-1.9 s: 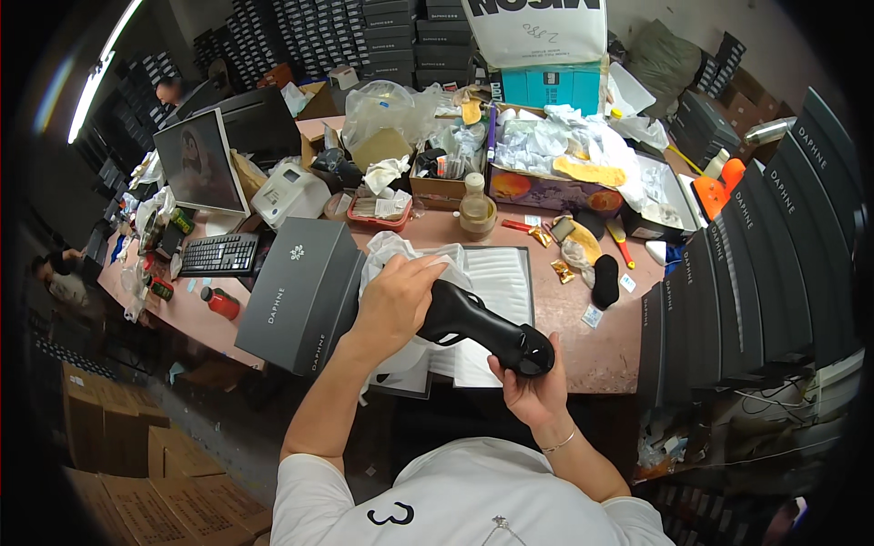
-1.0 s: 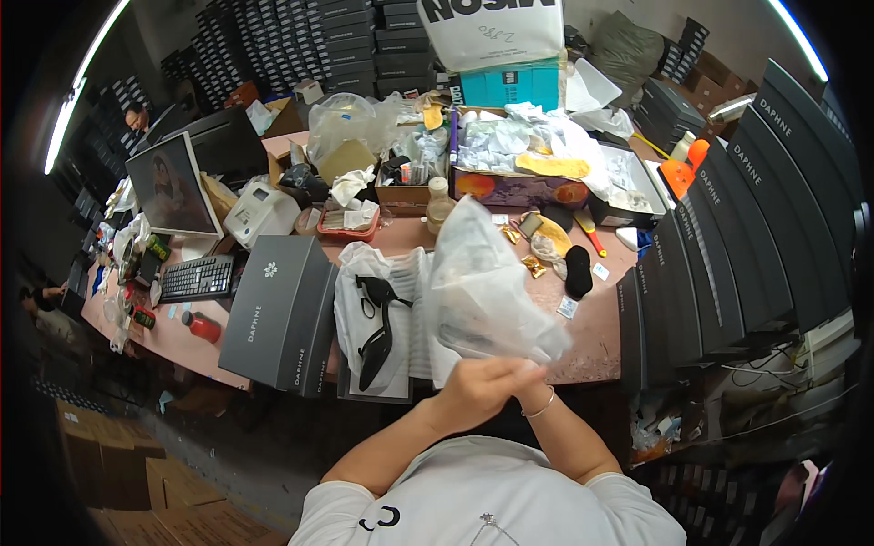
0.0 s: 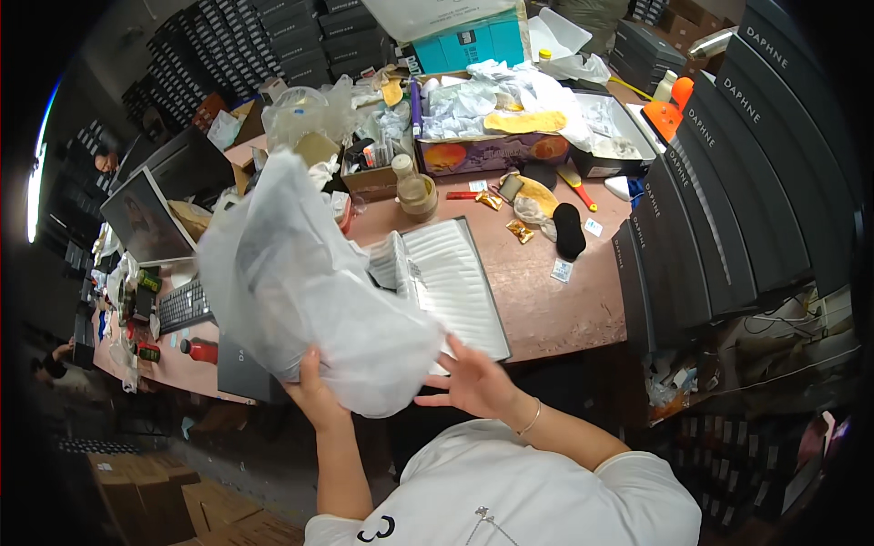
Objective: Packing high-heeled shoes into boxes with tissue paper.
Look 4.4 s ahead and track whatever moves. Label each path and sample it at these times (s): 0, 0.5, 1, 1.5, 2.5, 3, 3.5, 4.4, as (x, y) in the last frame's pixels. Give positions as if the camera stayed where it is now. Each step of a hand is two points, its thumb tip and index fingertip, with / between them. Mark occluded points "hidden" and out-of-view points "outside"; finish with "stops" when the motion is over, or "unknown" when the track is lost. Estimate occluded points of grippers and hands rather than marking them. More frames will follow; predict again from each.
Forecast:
black high-heeled shoe: (284, 280) (579, 300) (449, 296) (450, 316) hidden hidden hidden hidden
white translucent shoe bag: (311, 289) (572, 304) (441, 298) (460, 307) stops
black high-heeled shoe: (343, 317) (343, 317) (343, 317) (328, 307) (408, 355) (422, 298) (406, 269) (586, 345)
white ribbed foam sheet: (444, 287) (449, 296) (417, 295) (429, 284) stops
small red lighter: (462, 195) (462, 195) (462, 195) (462, 195) (462, 195) (462, 195) (462, 195) (603, 366)
left hand: (329, 346)/(314, 329) (448, 251)/(440, 250) (443, 337)/(449, 322) (380, 356)/(364, 336) (422, 369)/(424, 362) (441, 323)/(446, 313) (477, 285)/(478, 273) (584, 365)/(591, 359)
right hand: (463, 343)/(427, 327) (594, 316)/(580, 290) (444, 297)/(436, 298) (470, 301)/(475, 275) (451, 351)/(435, 327) (451, 299)/(450, 274) (492, 195)/(489, 190) (600, 367)/(590, 365)

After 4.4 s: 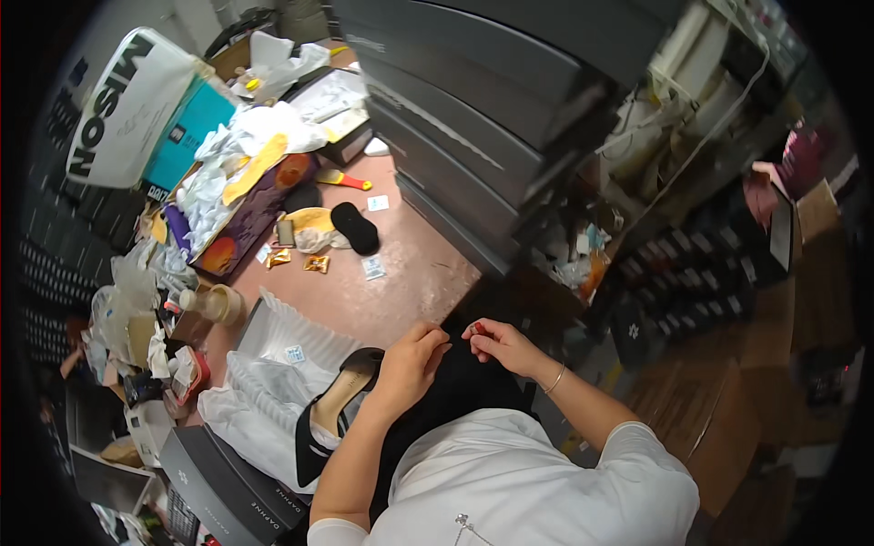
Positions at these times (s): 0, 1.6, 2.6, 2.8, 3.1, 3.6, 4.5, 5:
black high-heeled shoe: (330, 412) (349, 396) (307, 423) (325, 407) (295, 464) (254, 425) (246, 443) (318, 411)
white translucent shoe bag: (253, 420) (253, 420) (253, 420) (253, 420) (253, 420) (253, 420) (253, 420) (226, 379)
small red lighter: (472, 329) (453, 355) (272, 296) (244, 284) stops
left hand: (444, 350)/(445, 341) (453, 360)/(454, 352) (359, 409)/(344, 394) (356, 434)/(322, 406) (339, 484)/(313, 448) (305, 502)/(292, 472) (233, 440)/(204, 398) (203, 400)/(205, 399)
right hand: (471, 331)/(463, 335) (467, 339)/(472, 361) (332, 314)/(306, 270) (380, 392)/(336, 367) (399, 462)/(313, 425) (344, 251)/(344, 244) (305, 410)/(279, 399) (381, 408)/(351, 370)

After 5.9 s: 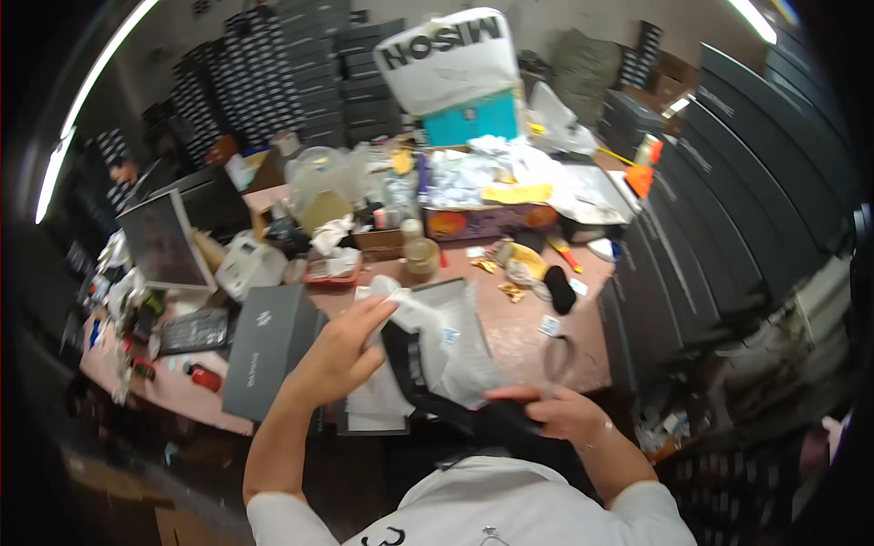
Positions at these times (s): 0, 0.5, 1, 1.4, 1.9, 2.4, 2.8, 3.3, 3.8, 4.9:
black high-heeled shoe: (457, 399) (475, 372) (490, 358) (470, 347) (426, 338) (385, 368) (370, 443) (432, 372) (547, 348) (542, 335)
white translucent shoe bag: (426, 341) (440, 334) (439, 327) (460, 333) (429, 337) (384, 376) (366, 438) (434, 379) (546, 349) (541, 338)
white ribbed foam sheet: (410, 369) (410, 369) (410, 369) (410, 369) (410, 369) (410, 369) (410, 369) (384, 358) (407, 345) (482, 331)
left hand: (370, 349)/(390, 306) (387, 348)/(388, 315) (423, 357)/(432, 313) (491, 428)/(511, 394) (407, 394)/(400, 355) (383, 406)/(417, 400) (354, 403)/(346, 385) (381, 412)/(379, 404) (383, 388)/(382, 381) (466, 371)/(445, 339)
right hand: (526, 410)/(484, 394) (544, 370)/(500, 359) (546, 359)/(509, 355) (450, 366)/(446, 345) (440, 365)/(429, 335) (370, 394)/(340, 386) (443, 379)/(407, 376) (436, 368)/(425, 368) (539, 341)/(541, 339) (551, 358)/(563, 326)

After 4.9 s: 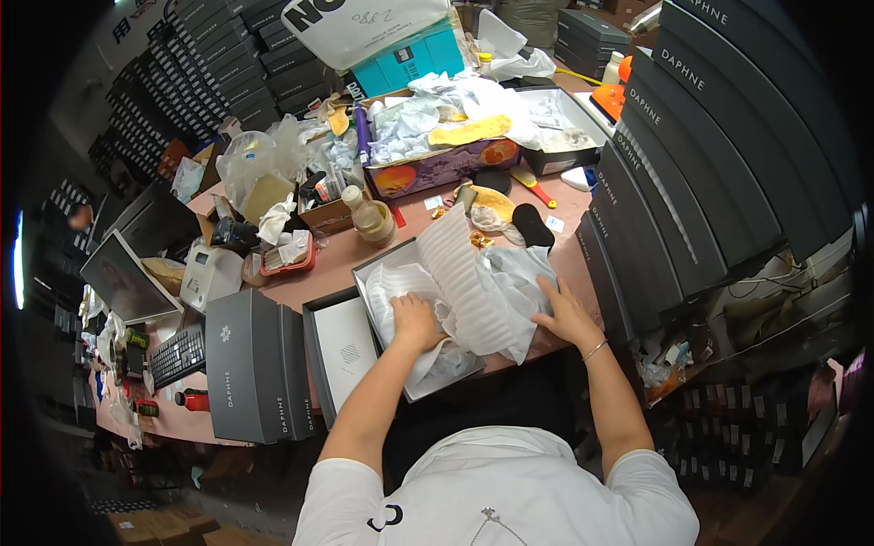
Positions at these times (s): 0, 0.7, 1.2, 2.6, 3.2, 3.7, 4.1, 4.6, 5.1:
black high-heeled shoe: (523, 287) (407, 278) hidden hidden hidden hidden hidden hidden hidden
white translucent shoe bag: (523, 289) (410, 284) (415, 314) hidden hidden hidden hidden hidden hidden
gray DAPHNE shoebox lid: (344, 355) (344, 355) (343, 361) (410, 316) hidden hidden hidden hidden hidden
gray shoebox base: (255, 371) (255, 371) (255, 371) (255, 371) (256, 370) (256, 370) (434, 335) (447, 320) (447, 320)
gray DAPHNE shoebox lid: (232, 366) (232, 366) (232, 366) (232, 366) (232, 366) (242, 365) (436, 327) (415, 316) (340, 373)
white ribbed foam sheet: hidden hidden hidden hidden hidden hidden hidden (463, 304) (439, 319)
left hand: (449, 334)/(421, 304) (379, 294)/(361, 272) (377, 372)/(366, 369) (376, 350)/(396, 331) unknown
right hand: (536, 311)/(545, 274) (454, 314)/(431, 276) (508, 356)/(504, 344) (427, 315)/(432, 282) unknown

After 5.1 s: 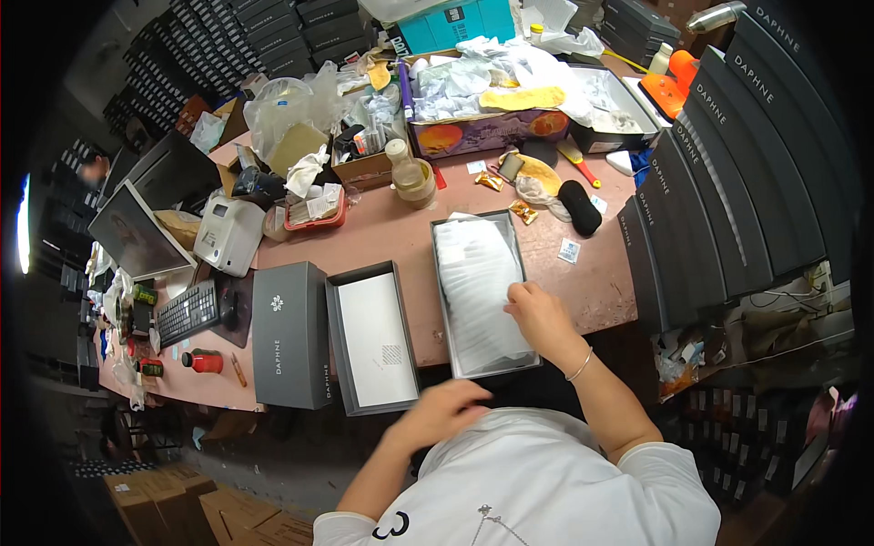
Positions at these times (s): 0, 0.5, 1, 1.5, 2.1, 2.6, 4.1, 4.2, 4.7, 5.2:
white ribbed foam sheet: (481, 289) (401, 310) (404, 285) stops
black high-heeled shoe: hidden hidden (496, 293) (451, 272) (430, 324) (499, 214) (437, 365) (443, 363) (456, 361) (437, 371)
white translucent shoe bag: hidden (476, 298) (485, 320) (434, 311) (389, 374) (292, 279) (338, 310) stops
white shoe toe insert: hidden hidden hidden hidden hidden (521, 236) (409, 345) (417, 342) (437, 339) (466, 314)
left hand: (484, 413)/(485, 396) (430, 317)/(405, 292) (498, 372)/(429, 314) (429, 353)/(424, 341) (372, 346)/(387, 332) (355, 312)/(352, 297) (398, 346)/(436, 329) (403, 346)/(440, 329) (414, 347)/(451, 331) (393, 353)/(429, 337)
right hand: (506, 310)/(512, 302) (474, 325)/(476, 312) (505, 308)/(493, 302) (471, 315)/(478, 272) (468, 331)/(444, 289) (536, 263)/(542, 242) (438, 344)/(431, 332) (446, 348)/(440, 336) (447, 336)/(453, 333) (437, 358)/(435, 350)

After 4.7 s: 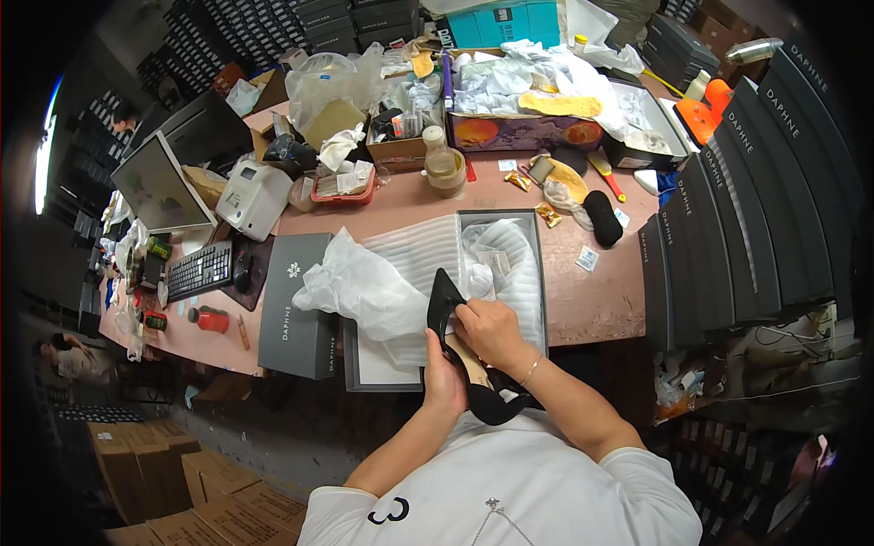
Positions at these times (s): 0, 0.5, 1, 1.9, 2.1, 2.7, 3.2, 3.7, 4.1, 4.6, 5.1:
black high-heeled shoe: (464, 349) (445, 356) (443, 336) (462, 369) (449, 370) (454, 377) (442, 357) (438, 366) (459, 362) (450, 367) (437, 362)
white shoe toe insert: (455, 319) (486, 298) (486, 298) (486, 298) (486, 298) (486, 298) (489, 299) (438, 351) (450, 345) (432, 347) (419, 333)
left hand: (425, 330)/(464, 319) (404, 333)/(441, 322) (407, 324)/(433, 308) (415, 303)/(433, 305) (413, 307)/(425, 306) (414, 320)/(432, 318) (400, 339)/(445, 331) (429, 342)/(448, 347) (464, 363)/(462, 344) (437, 348)/(464, 349) (421, 347)/(450, 353)
right hand: (459, 323)/(466, 321) (447, 344)/(445, 336) (405, 325)/(428, 321) (419, 377)/(442, 353) (411, 387)/(426, 348) (457, 420)/(448, 405) (500, 312)/(498, 297) (473, 318)/(473, 302) (490, 272)/(492, 251) (498, 253)/(492, 239) (475, 293)/(476, 264)

